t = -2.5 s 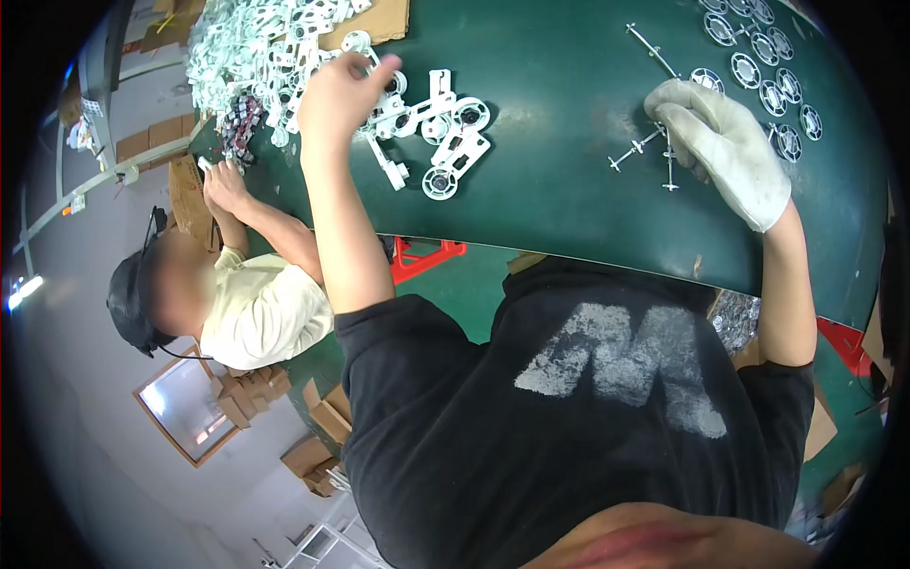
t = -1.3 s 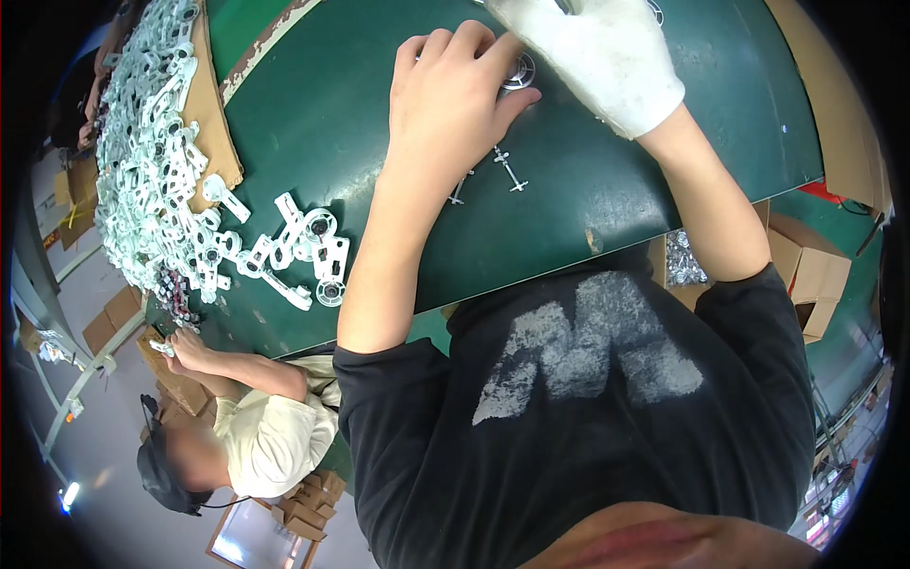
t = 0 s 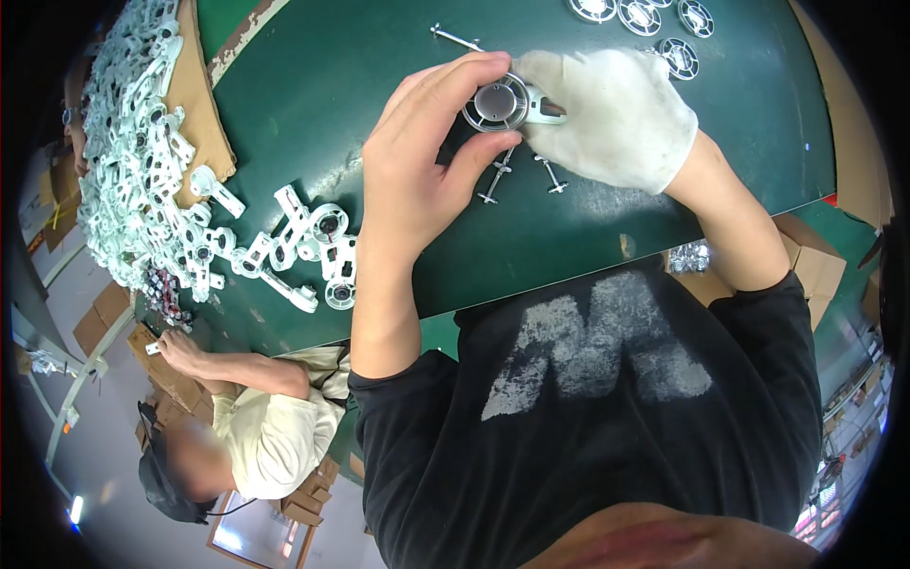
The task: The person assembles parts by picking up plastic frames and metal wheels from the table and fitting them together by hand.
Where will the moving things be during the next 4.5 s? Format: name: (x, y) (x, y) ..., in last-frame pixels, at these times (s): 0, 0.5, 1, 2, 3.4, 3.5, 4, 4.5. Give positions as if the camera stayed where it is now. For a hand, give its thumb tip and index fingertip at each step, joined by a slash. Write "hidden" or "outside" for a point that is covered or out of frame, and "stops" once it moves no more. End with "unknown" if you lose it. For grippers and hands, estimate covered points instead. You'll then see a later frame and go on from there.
white plastic frame: (532, 105) (532, 98) (503, 110) hidden hidden hidden hidden hidden
chrome spoked wheel: (495, 102) (501, 112) (493, 126) hidden hidden hidden hidden hidden
white plastic frame: (327, 228) (327, 228) (327, 228) (315, 206) (529, 105) (530, 109) (529, 117) (484, 111)
chrome spoked wheel: hidden hidden hidden hidden (491, 103) (493, 106) (491, 117) (480, 133)
left hand: (511, 133)/(501, 64) (509, 144)/(501, 59) (531, 139)/(522, 75) (310, 186)/(290, 182) (509, 127)/(506, 80) (507, 129)/(496, 79) (518, 141)/(479, 103) (517, 145)/(492, 72)
right hand: (525, 104)/(519, 73) (492, 137)/(482, 121) (492, 143)/(499, 106) (477, 151)/(475, 122) (533, 137)/(518, 116) (536, 143)/(529, 126) (531, 148)/(543, 167) (480, 154)/(472, 120)

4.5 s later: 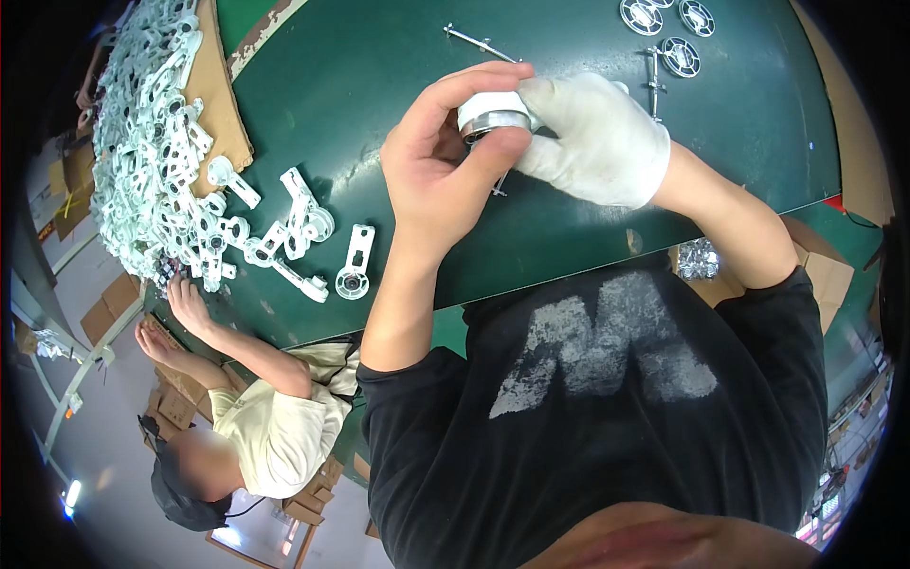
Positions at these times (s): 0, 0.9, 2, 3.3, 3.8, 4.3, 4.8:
white plastic frame: (296, 236) (296, 236) outside (504, 86) (499, 94) (501, 102) (504, 105)
chrome spoked wheel: hidden hidden hidden (468, 85) (472, 93) (470, 101) (469, 106)
left hand: (531, 138)/(506, 68) (213, 81)/(219, 70) (523, 11)/outside (518, 108)/(452, 53) (510, 125)/(469, 46) (498, 134)/(492, 66) (518, 153)/(474, 61)
right hand: (494, 147)/(487, 115) (497, 137)/(488, 116) outside/(526, 2) (520, 70)/(490, 75) (519, 75)/(492, 84) (527, 75)/(493, 87) (530, 78)/(491, 91)

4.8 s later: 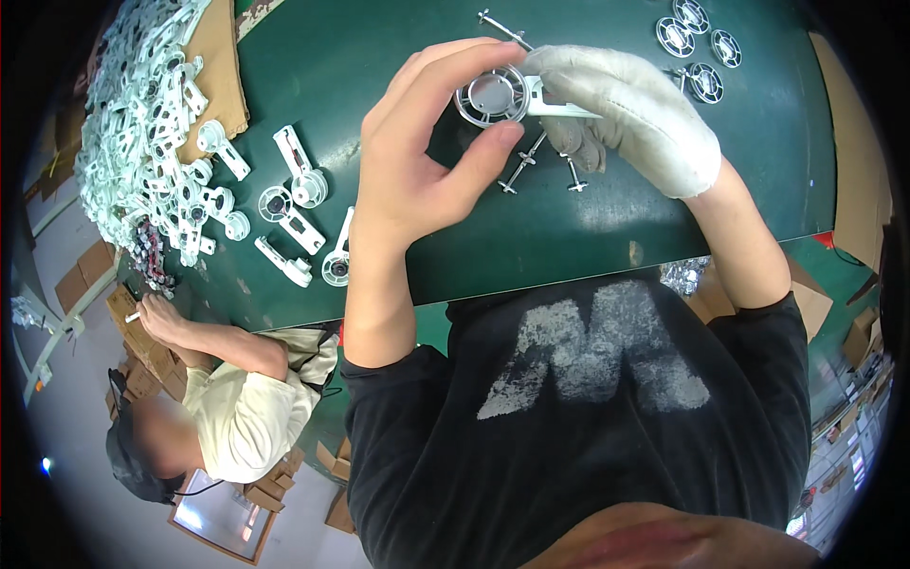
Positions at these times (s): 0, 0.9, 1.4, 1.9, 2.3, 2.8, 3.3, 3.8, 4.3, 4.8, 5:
white plastic frame: (542, 98) (531, 87) (537, 94) (539, 98) (586, 133) (545, 103) (539, 120) (527, 91) hidden hidden hidden
chrome spoked wheel: (492, 95) (484, 80) (486, 85) (486, 93) (528, 128) (540, 133) (523, 139) (499, 108) hidden hidden hidden
white plastic frame: (300, 168) (300, 168) (300, 168) (300, 168) (300, 168) (300, 168) (300, 168) (300, 168) (300, 168) (296, 153) (421, 99)
left hand: (533, 150)/(506, 50) (513, 105)/(465, 32) (534, 118)/(474, 32) (540, 133)/(476, 45) (564, 161)/(532, 79) (575, 192)/(532, 37) (573, 151)/(565, 98) (549, 103)/(553, 75) outside (320, 177)/(284, 165) (410, 139)/(402, 106)
right hand: (562, 78)/(514, 84) (568, 81)/(504, 69) (556, 90)/(501, 71) (555, 93)/(501, 74) (565, 169)/(566, 158) (518, 153)/(512, 139) (523, 153)/(531, 132) (512, 131)/(526, 120) (518, 141)/(507, 143) (509, 146)/(489, 135) (505, 126)/(466, 65)

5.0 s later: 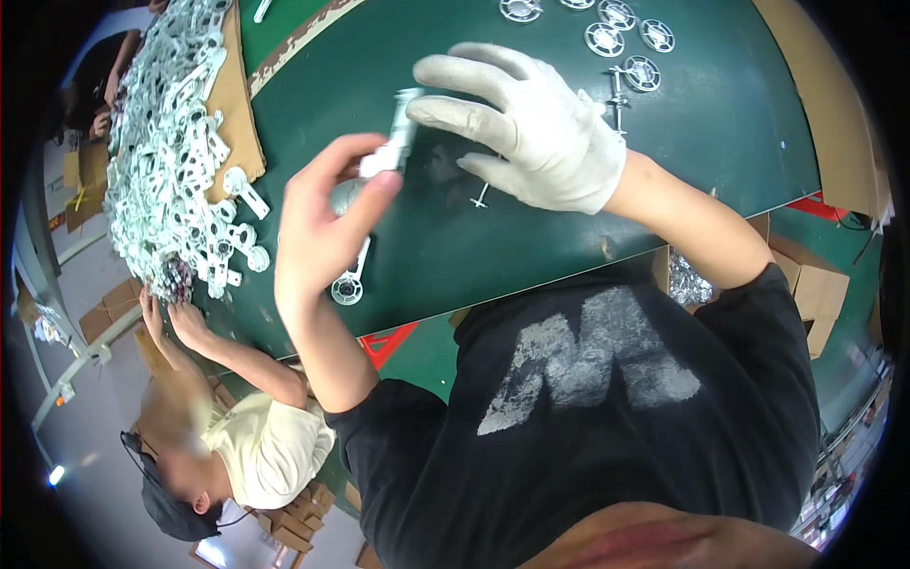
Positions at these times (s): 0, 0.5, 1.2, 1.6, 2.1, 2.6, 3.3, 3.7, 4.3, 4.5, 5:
white plastic frame: (391, 138) (448, 125) (515, 114) (513, 115) (488, 104) (470, 126) (474, 134) (473, 131) (516, 148) (516, 151) (514, 135)
chrome spoked wheel: hidden (509, 20) (480, 110) (477, 114) (486, 123) (468, 142) (469, 148) (465, 146) (487, 151) stops
left hand: (391, 172)/(384, 147) (502, 42)/(504, 22) (498, 127)/(483, 84) (507, 129)/(466, 100) (518, 177)/(448, 90) (499, 136)/(489, 99) (511, 152)/(501, 99) (505, 140)/(500, 99) (532, 171)/(495, 108) (519, 172)/(481, 107) (523, 171)/(490, 101)
right hand: (464, 150)/(418, 106) outside (527, 124)/(517, 105) (525, 125)/(514, 105) (474, 140)/(491, 146) (481, 153)/(488, 128) (492, 152)/(473, 132) (483, 150)/(472, 130) (516, 183)/(557, 180) (515, 186)/(556, 183) (482, 160)/(534, 175)

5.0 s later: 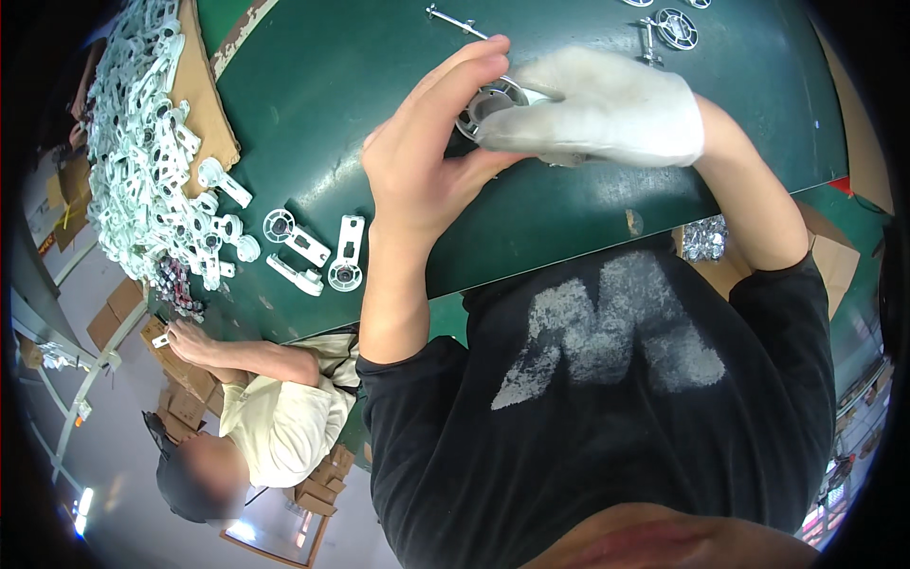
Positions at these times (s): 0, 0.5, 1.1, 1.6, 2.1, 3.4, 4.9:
white plastic frame: (529, 97) (478, 107) hidden hidden hidden hidden hidden
chrome spoked wheel: (491, 110) (470, 126) hidden hidden hidden hidden hidden
white plastic frame: (294, 236) (294, 236) (294, 236) (282, 220) outside (541, 77) (483, 41)
chrome spoked wheel: hidden hidden hidden hidden hidden (496, 74) (478, 62)
left hand: (539, 138)/(498, 56) (522, 117)/(514, 71) (194, 48)/(216, 37) (287, 194)/(261, 199) outside (538, 103)/(516, 39) (479, 53)/(475, 19)
right hand: (490, 129)/(553, 145) (490, 130)/(495, 111) (501, 78)/(481, 35) (487, 122)/(467, 87) outside (531, 101)/(525, 68) (476, 86)/(492, 53)

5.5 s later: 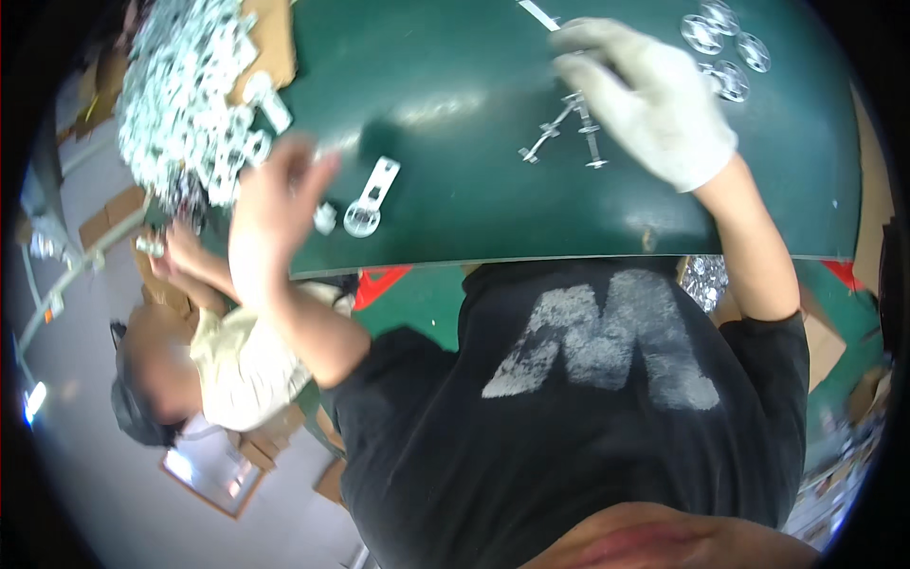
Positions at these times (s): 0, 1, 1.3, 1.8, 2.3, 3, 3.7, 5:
white plastic frame: (371, 199) outside (574, 11) (588, 31) (595, 45) (580, 95) (547, 97) hidden
chrome spoked wheel: hidden outside outside (455, 59) (447, 55) (542, 73) (543, 105) hidden
white plastic frame: (324, 218) (324, 218) (324, 218) (324, 218) (324, 218) (324, 218) (324, 218) (305, 191)
left hand: (328, 157)/(308, 151) outside outside (502, 67)/(443, 41) (470, 78)/(458, 29) (568, 106)/(540, 37) (585, 127)/(576, 59) (340, 206)/(315, 204)
right hand: (569, 68)/(563, 42) outside (594, 15)/(613, 11) (590, 42)/(607, 30) (606, 58)/(604, 32) (575, 91)/(573, 64) (540, 115)/(534, 94) (544, 121)/(530, 88)

